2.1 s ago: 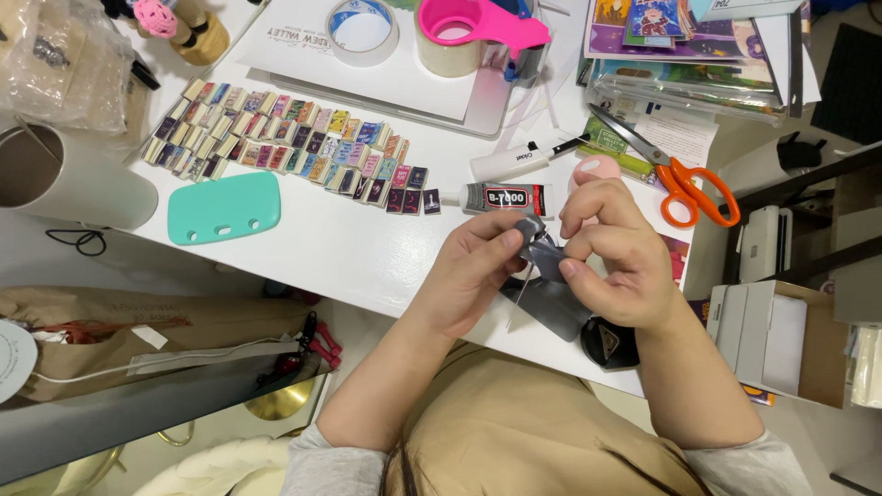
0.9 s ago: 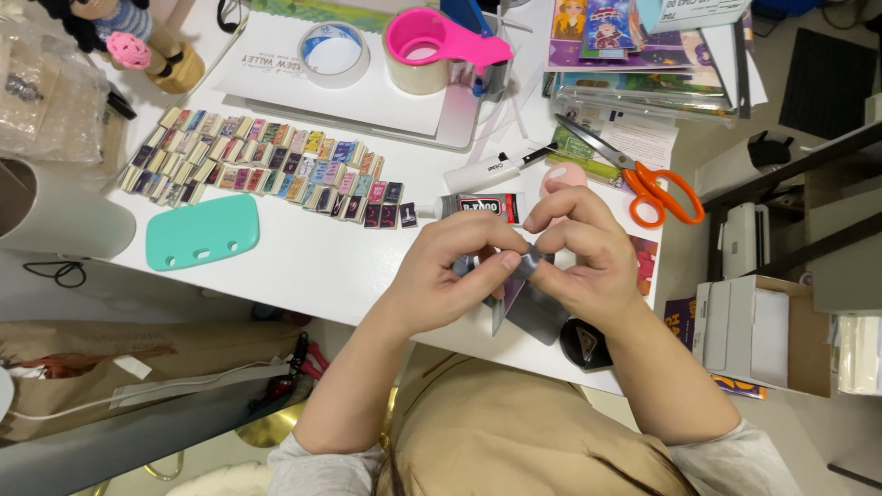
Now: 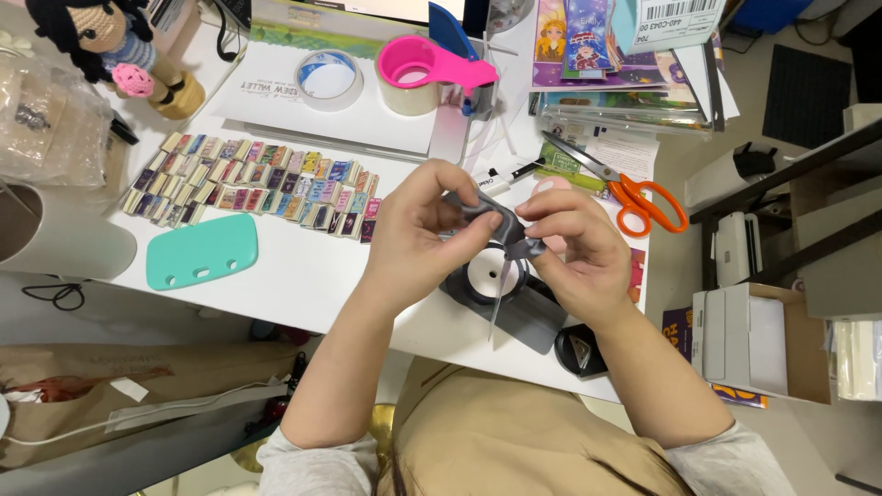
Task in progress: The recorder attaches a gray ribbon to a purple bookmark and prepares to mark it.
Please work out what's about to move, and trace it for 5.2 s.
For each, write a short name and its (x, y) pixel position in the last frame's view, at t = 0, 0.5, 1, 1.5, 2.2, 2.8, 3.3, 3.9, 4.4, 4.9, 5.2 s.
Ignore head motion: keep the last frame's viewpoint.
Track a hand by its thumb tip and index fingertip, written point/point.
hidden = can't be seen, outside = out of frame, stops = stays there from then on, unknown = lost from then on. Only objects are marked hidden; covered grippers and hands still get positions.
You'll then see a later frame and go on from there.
purple bookmark: (498, 299) (508, 275) (498, 285) (484, 274) (487, 248) (488, 238) (485, 242) (458, 229) (454, 235) (455, 233) (453, 241)
gray ribbon piece: (502, 226) (507, 202) (495, 209) (456, 165) (462, 135) (457, 90) (466, 126) (408, 101) (433, 136) (407, 137) (370, 125)
left hand: (495, 219)/(473, 202) (511, 228)/(492, 162) (494, 204)/(471, 151) (465, 185)/(413, 118) (467, 130)/(461, 113) (453, 72)/(456, 60) (483, 182)/(476, 163) (432, 153)/(427, 146) (425, 169)/(430, 167) (410, 149)/(431, 147) (379, 133)/(403, 125)
right hand: (522, 242)/(528, 231) (522, 235)/(537, 237) (533, 246)/(533, 263) (479, 279)/(475, 237) (478, 252)/(479, 233) (490, 244)/(483, 226) (479, 251)/(483, 243) (486, 284)/(482, 272) (487, 276)/(485, 266) (487, 274)/(484, 263) (489, 287)/(487, 278)

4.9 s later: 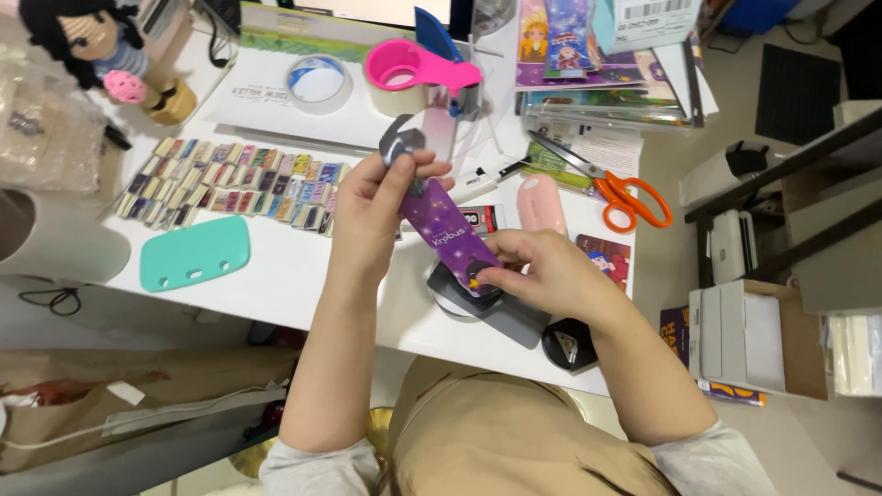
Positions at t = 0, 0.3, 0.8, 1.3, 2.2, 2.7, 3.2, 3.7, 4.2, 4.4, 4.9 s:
purple bookmark: (451, 238) (449, 247) (424, 263) (376, 246) (414, 242) (461, 262) (506, 281) (549, 299) (566, 282) (567, 278) (556, 279)
gray ribbon piece: (402, 145) (366, 134) (347, 138) (364, 153) (432, 173) (487, 189) (554, 239) (623, 226) (657, 211) (650, 214) (619, 215)
white lighter with black nozzle: (481, 178) (481, 178) (481, 178) (466, 182) (493, 152) (604, 185) (653, 204) (806, 245) (762, 262) (748, 263) (719, 262)
left hand: (405, 156)/(426, 155) (374, 142)/(398, 133) (344, 144)/(340, 109) (365, 162)/(360, 149) (440, 183)/(443, 176) (487, 205)/(491, 199) (569, 256)/(574, 246) (626, 246)/(629, 239) (664, 223)/(661, 228) (660, 230)/(659, 227) (630, 225)/(633, 224)
right hand: (482, 279)/(480, 267) (485, 291)/(483, 283) (456, 308)/(460, 305) (505, 196)/(481, 173) (519, 177)/(525, 153) (659, 236)/(633, 224) (677, 213)/(670, 195) (770, 258)/(714, 245) (709, 287)/(687, 257) (734, 294)/(664, 264) (670, 283)/(644, 278)

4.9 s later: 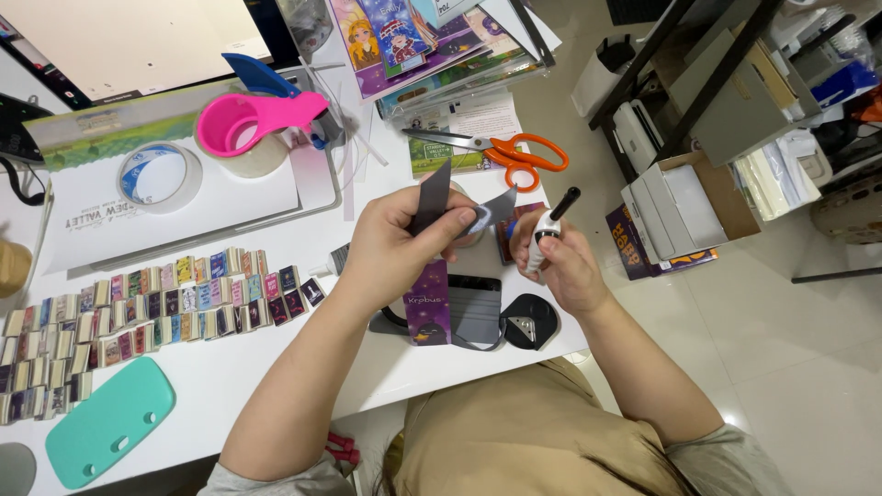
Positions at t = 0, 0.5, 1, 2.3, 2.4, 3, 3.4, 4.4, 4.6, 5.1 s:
purple bookmark: (427, 302) (426, 306) (425, 309) (458, 305) (457, 304) (449, 310) (486, 317) hidden hidden hidden
gray ribbon piece: (455, 209) (457, 211) (455, 213) (487, 218) (487, 218) (480, 219) (539, 239) (600, 313) (597, 338) (586, 317)
white lighter with black nozzle: (549, 229) (547, 232) (536, 240) (615, 262) (672, 253) (685, 294) (685, 291) (654, 322) (646, 326) (636, 335)
left hand: (469, 216)/(473, 211) (469, 217)/(472, 215) (466, 219)/(471, 216) (498, 227)/(500, 226) (497, 228)/(499, 227) (491, 224)/(491, 220) (546, 252)/(549, 247) (602, 330)/(603, 329) (599, 349)/(601, 349) (594, 328)/(599, 330)
right hand: (545, 238)/(525, 239) (544, 240)/(521, 242) (532, 246)/(513, 249) (595, 260)/(604, 256) (676, 240)/(664, 248) (743, 282)/(708, 287) (686, 282)/(662, 291) (637, 308)/(639, 314) (627, 315)/(633, 320) (613, 323)/(618, 329)

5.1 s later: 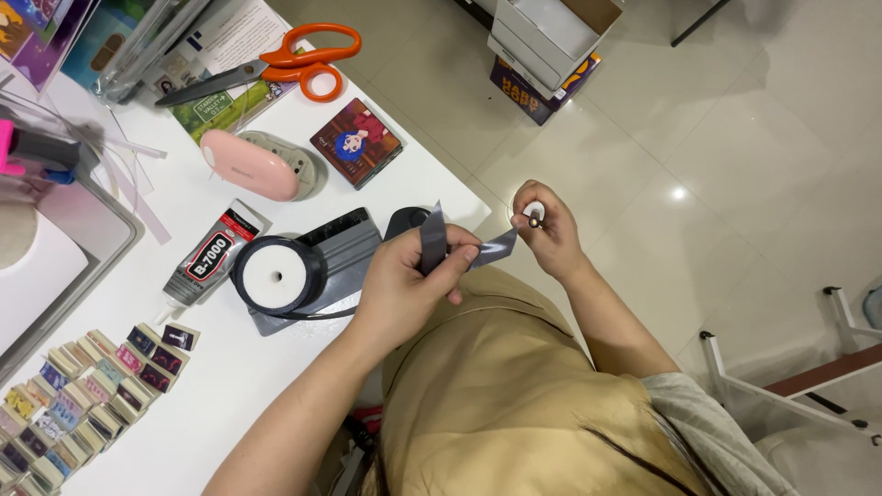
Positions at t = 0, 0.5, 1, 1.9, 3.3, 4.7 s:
gray ribbon piece: (455, 248) (456, 248) (463, 248) (463, 247) (490, 262) (526, 247)
white lighter with black nozzle: (533, 214) (532, 216) (534, 216) (530, 231) (565, 208) (569, 236)
left hand: (467, 255)/(473, 254) (468, 257)/(472, 251) (476, 259)/(480, 254) (475, 257)/(479, 249) (501, 289)/(501, 279) (521, 247)/(524, 249)
right hand: (507, 215)/(516, 216) (505, 219)/(515, 222) (509, 217)/(517, 220) (506, 231)/(515, 231) (496, 247)/(507, 219) (557, 248)/(550, 247)

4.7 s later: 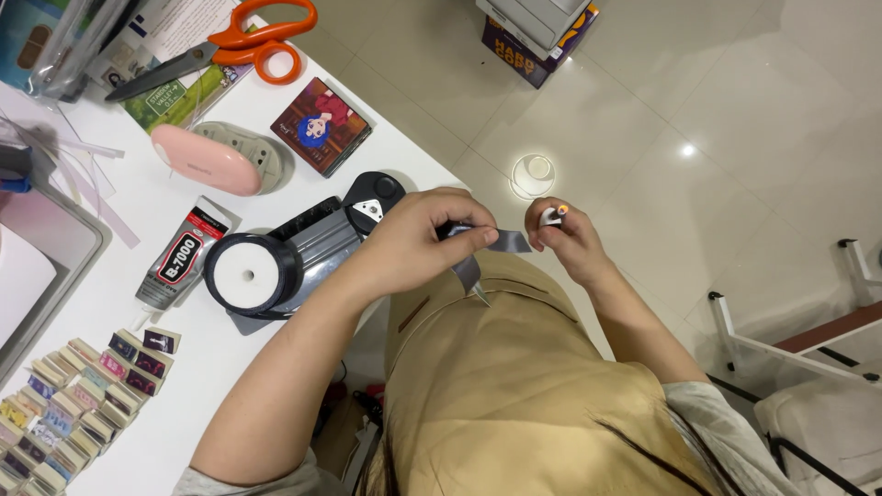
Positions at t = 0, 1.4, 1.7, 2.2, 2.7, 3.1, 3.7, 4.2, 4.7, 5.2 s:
purple bookmark: (470, 277) (471, 278) (470, 277) (471, 276) (467, 274) (462, 273) (268, 422) outside (143, 457) (148, 440)
gray ribbon piece: (492, 238) (490, 242) (490, 243) (491, 240) (491, 240) (485, 239) (300, 350) outside outside outside
white lighter with black nozzle: (551, 216) (530, 226) (529, 226) (532, 230) (536, 242) (548, 247) (398, 267) (68, 448) outside outside
left hand: (486, 239)/(490, 241) (487, 245)/(492, 245) (488, 244)/(492, 244) (489, 241)/(492, 243) (485, 241)/(486, 244) (480, 239)/(484, 241) (272, 320)/(268, 307) outside outside outside
right hand: (539, 230)/(533, 228) (523, 240)/(523, 235) (523, 241)/(523, 235) (525, 249)/(523, 236) (527, 260)/(527, 249) (542, 258)/(539, 253) (457, 239)/(435, 188) (277, 332)/(196, 331) (217, 474)/(122, 424) (192, 426)/(192, 415)

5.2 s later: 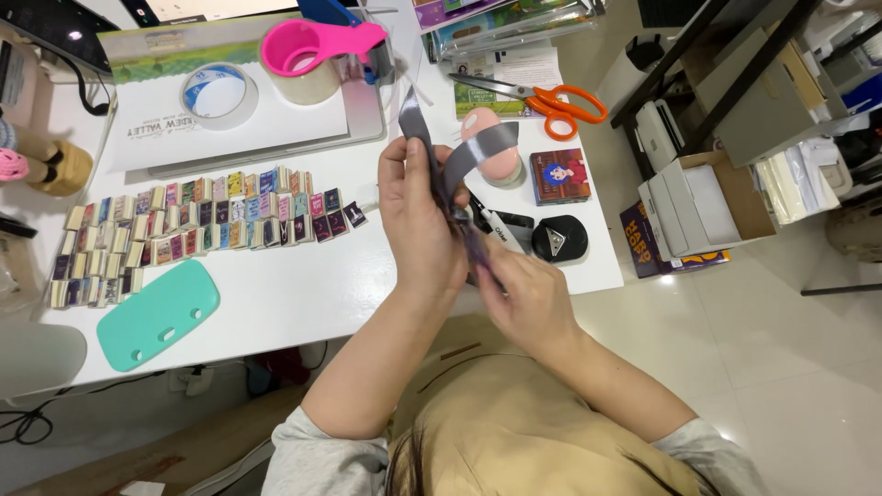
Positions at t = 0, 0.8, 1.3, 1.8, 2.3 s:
purple bookmark: (474, 248) (534, 288) (514, 319) (517, 319) (523, 228)
gray ribbon piece: (449, 160) (521, 198) (475, 231) (468, 224) (499, 120)
left hand: (409, 140)/(415, 141) (425, 190)/(474, 198) (487, 182)/(500, 168) (463, 171)/(467, 146) (376, 142)/(364, 117)
right hand: (473, 266)/(477, 260) (535, 299)/(525, 280) (514, 327)/(501, 305) (519, 326)/(506, 309) (527, 249)/(529, 194)

